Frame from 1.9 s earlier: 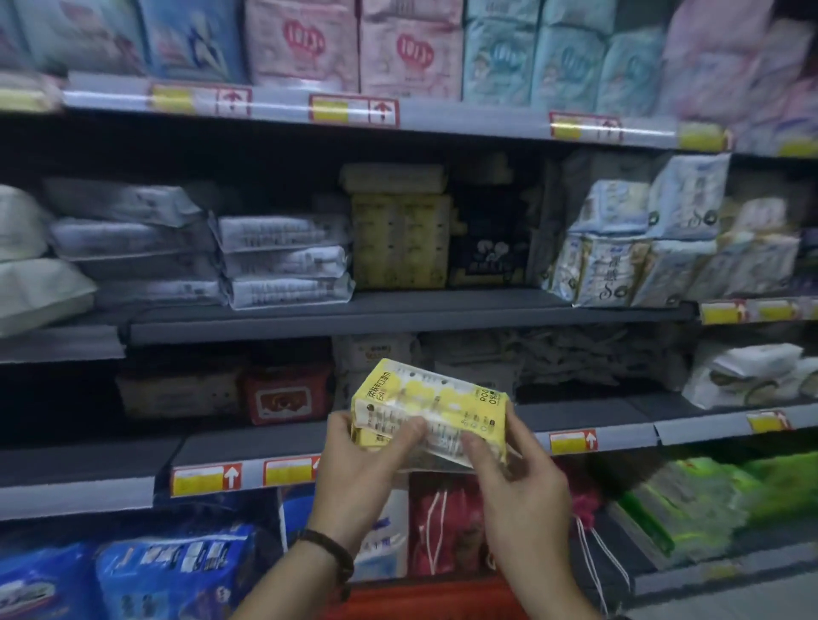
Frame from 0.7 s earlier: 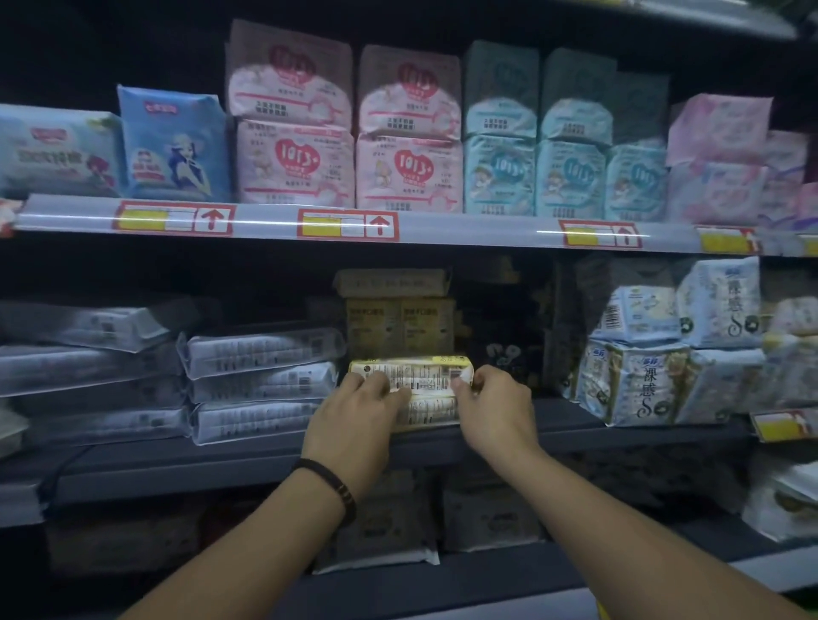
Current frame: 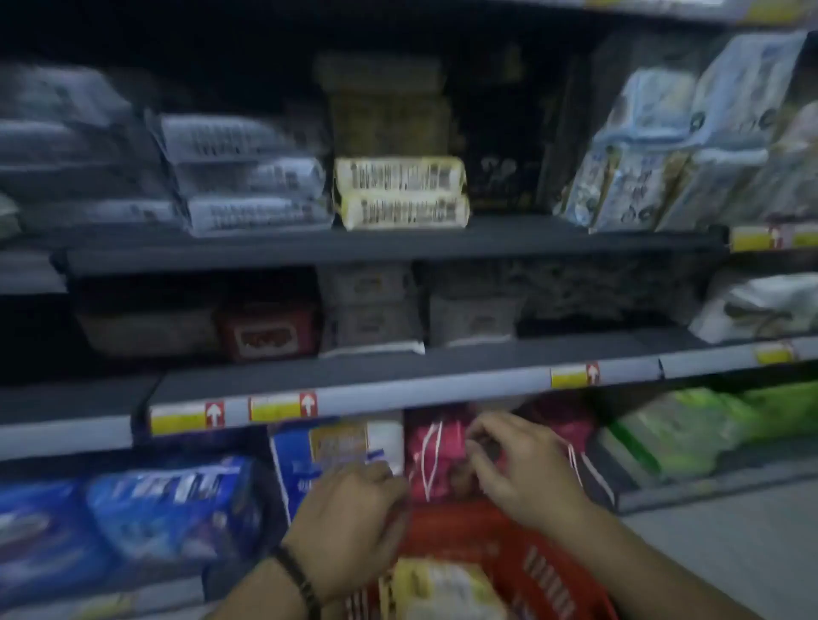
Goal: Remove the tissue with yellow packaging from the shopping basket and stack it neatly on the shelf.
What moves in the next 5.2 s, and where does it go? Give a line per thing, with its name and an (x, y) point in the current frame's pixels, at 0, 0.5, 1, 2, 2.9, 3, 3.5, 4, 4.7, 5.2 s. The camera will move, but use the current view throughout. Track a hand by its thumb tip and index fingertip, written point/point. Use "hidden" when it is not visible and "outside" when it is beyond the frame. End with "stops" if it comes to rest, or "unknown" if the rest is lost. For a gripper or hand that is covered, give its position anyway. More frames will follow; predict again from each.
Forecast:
yellow tissue pack: hidden outside outside (369, 564) (384, 505) (394, 504) (388, 471) (410, 499) (364, 474) (352, 382)
yellow tissue pack: (441, 592) (441, 592) (429, 609) (480, 551) (464, 498) (463, 497) (469, 472) (465, 479) (444, 492) (461, 369)
left hand: (401, 517)/(393, 510) outside/(365, 613) outside/(318, 571) (343, 507)/(344, 505) (366, 458)/(368, 466) (389, 467)/(392, 466) (401, 492)/(385, 453) (388, 491)/(414, 457) (405, 438)/(415, 450) (408, 351)/(376, 359)
right hand: (474, 444)/(476, 446) outside/(463, 585) (487, 613)/(472, 604) (486, 533)/(467, 518) (470, 473)/(451, 480) (471, 474)/(451, 480) (483, 458)/(460, 456) (479, 447)/(451, 451) (455, 451)/(441, 451) (436, 423)/(551, 347)

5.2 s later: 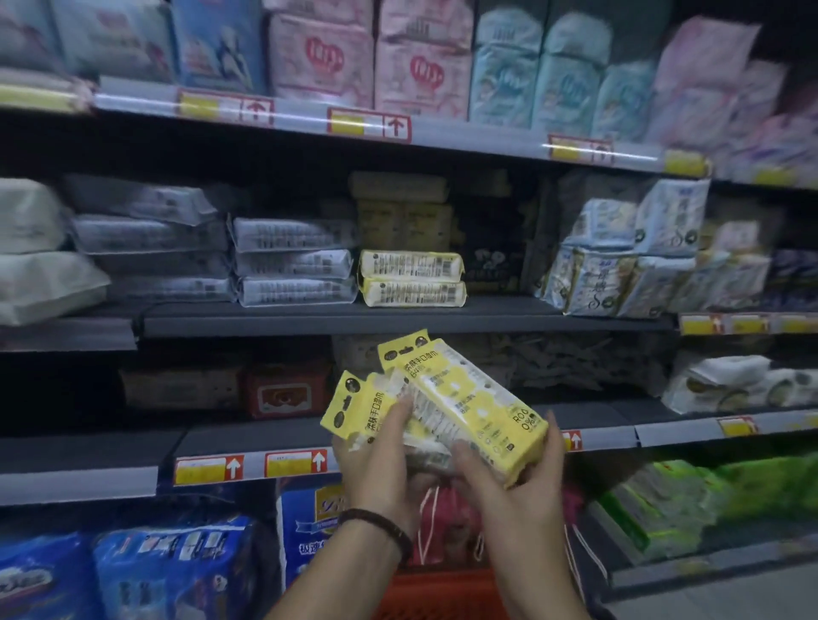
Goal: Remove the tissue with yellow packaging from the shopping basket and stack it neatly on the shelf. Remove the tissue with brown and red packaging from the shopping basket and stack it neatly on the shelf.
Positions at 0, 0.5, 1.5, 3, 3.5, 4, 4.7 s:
yellow tissue pack: (377, 422) (421, 279) (412, 245) hidden hidden (419, 242) (419, 242)
yellow tissue pack: (467, 405) (450, 244) (415, 217) hidden hidden (421, 210) (421, 210)
brown tissue pack: hidden hidden hidden outside outside (323, 524) (207, 410)
left hand: (420, 399)/(391, 406) (410, 273)/(378, 227) (375, 244)/(363, 223) outside (369, 595)/(363, 594) (263, 510)/(250, 487) (122, 442)/(105, 400)
right hand: (444, 454)/(530, 400) (463, 244)/(531, 223) (456, 227)/(488, 217) outside outside/(407, 606) (382, 538)/(412, 508) (225, 444)/(242, 404)

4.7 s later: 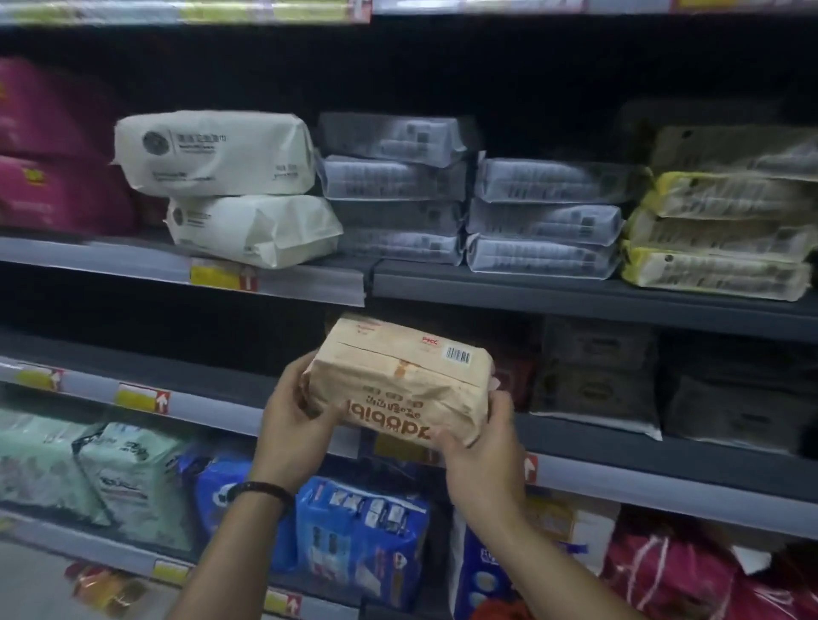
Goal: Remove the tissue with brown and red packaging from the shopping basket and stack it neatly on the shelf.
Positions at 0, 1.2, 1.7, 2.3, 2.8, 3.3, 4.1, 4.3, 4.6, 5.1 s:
brown tissue pack: (401, 382) (353, 376) stops
red tissue pack: outside outside outside outside outside (564, 503) (486, 406) stops
left hand: (343, 405)/(332, 359) (576, 596)/(552, 569) outside outside outside (539, 489)/(520, 481) (481, 439)/(452, 388) (492, 446)/(470, 397) (553, 568)/(550, 542) outside
right hand: (442, 432)/(466, 390) outside outside outside outside (605, 520)/(610, 498) (514, 423)/(519, 407) (526, 432)/(533, 412) (632, 594)/(630, 592) outside

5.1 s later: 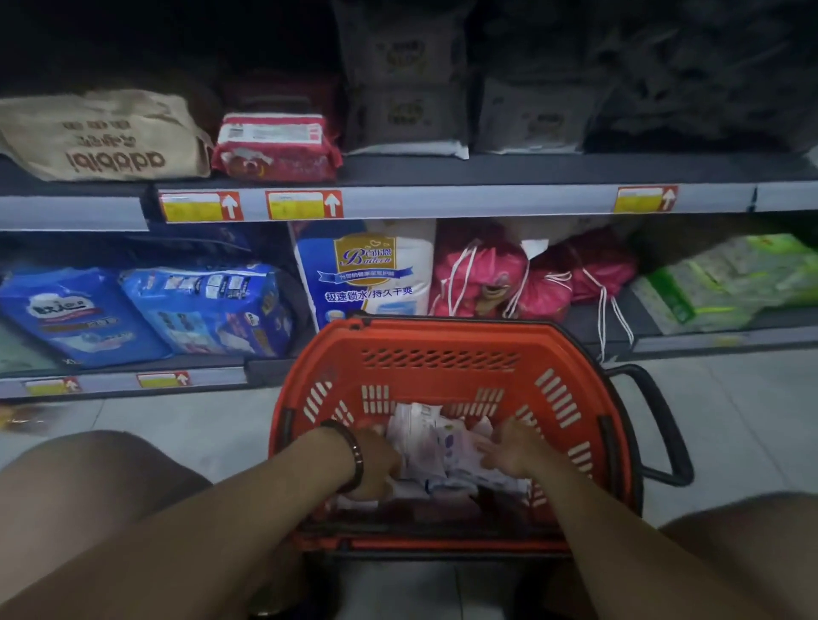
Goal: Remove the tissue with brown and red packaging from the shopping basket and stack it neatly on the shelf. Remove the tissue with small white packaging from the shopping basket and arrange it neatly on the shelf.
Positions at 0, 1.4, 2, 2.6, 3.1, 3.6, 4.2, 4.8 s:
small white tissue pack: (415, 441) (401, 396) (429, 324) (435, 297) (438, 258) (434, 243) (384, 190) (300, 180)
small white tissue pack: (479, 458) (486, 385) (489, 303) (487, 281) (510, 252) (520, 243) (490, 202) (394, 141)
left hand: (394, 486)/(391, 471) (431, 385)/(417, 380) (461, 301)/(452, 270) (469, 275)/(458, 250) (463, 288)/(432, 215) (439, 256)/(420, 205) (390, 200)/(363, 154) (300, 192)/(290, 151)
right hand: (480, 463)/(495, 449) (471, 383)/(491, 370) (467, 293)/(506, 270) (481, 334)/(515, 224) (504, 258)/(518, 263) (518, 267)/(509, 260) (478, 220)/(511, 214) (372, 125)/(449, 118)

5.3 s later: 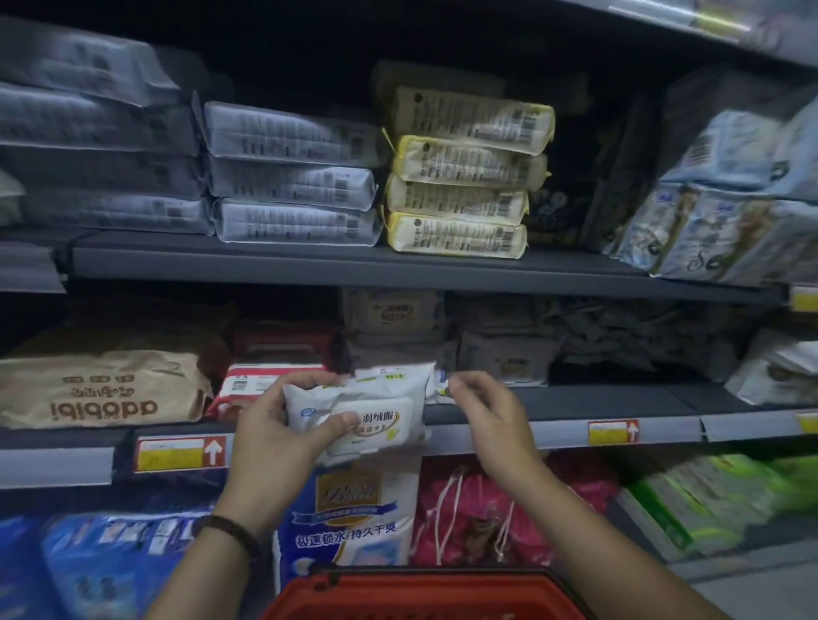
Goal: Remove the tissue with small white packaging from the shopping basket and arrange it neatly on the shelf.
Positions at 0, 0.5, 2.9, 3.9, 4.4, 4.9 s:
small white tissue pack: (360, 414) (440, 377) (410, 389) stops
small white tissue pack: hidden hidden hidden (408, 564) (410, 556) (418, 526)
small white tissue pack: hidden hidden outside (527, 571) (520, 537) (486, 554)
left hand: (353, 419)/(338, 388) (419, 380)/(406, 340) outside (413, 528)/(416, 519) (431, 531)/(419, 508) (475, 585)/(424, 499)
right hand: (446, 381)/(446, 381) (454, 391)/(476, 383) outside (532, 587)/(537, 535) (502, 561)/(501, 518) (519, 497)/(470, 549)

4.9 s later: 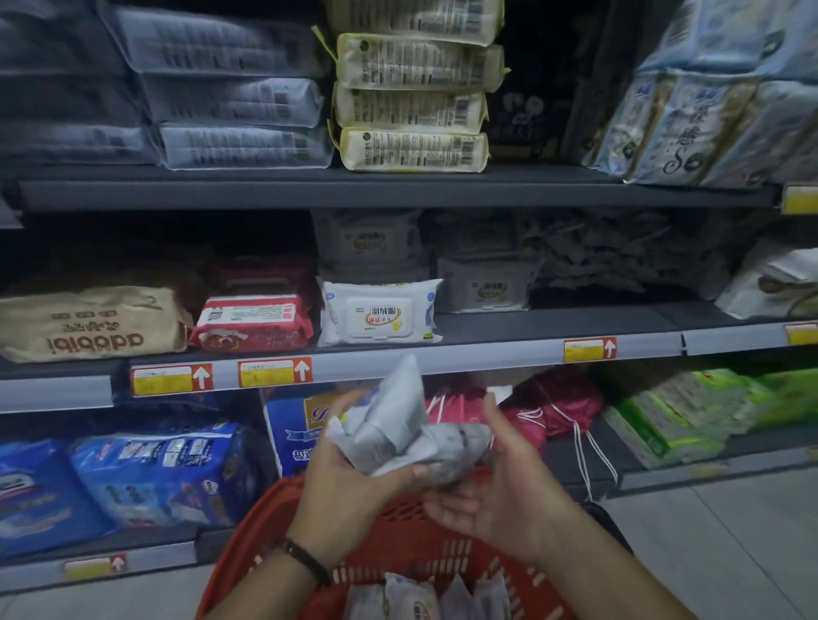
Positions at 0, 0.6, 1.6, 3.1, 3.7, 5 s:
small white tissue pack: (377, 428) (366, 425) (421, 422) (431, 365) (519, 303) (517, 302)
small white tissue pack: (441, 450) (456, 441) (483, 439) (497, 300) hidden hidden
left hand: (427, 474)/(384, 406) (420, 452)/(411, 421) (434, 477)/(399, 384) (425, 394)/(424, 348) (506, 315)/(515, 281) (490, 425)/(490, 408)
right hand: (472, 401)/(433, 449) (477, 408)/(469, 388) (458, 443)/(428, 418) (469, 298)/(526, 300) (554, 297)/(549, 294) (526, 383)/(517, 380)

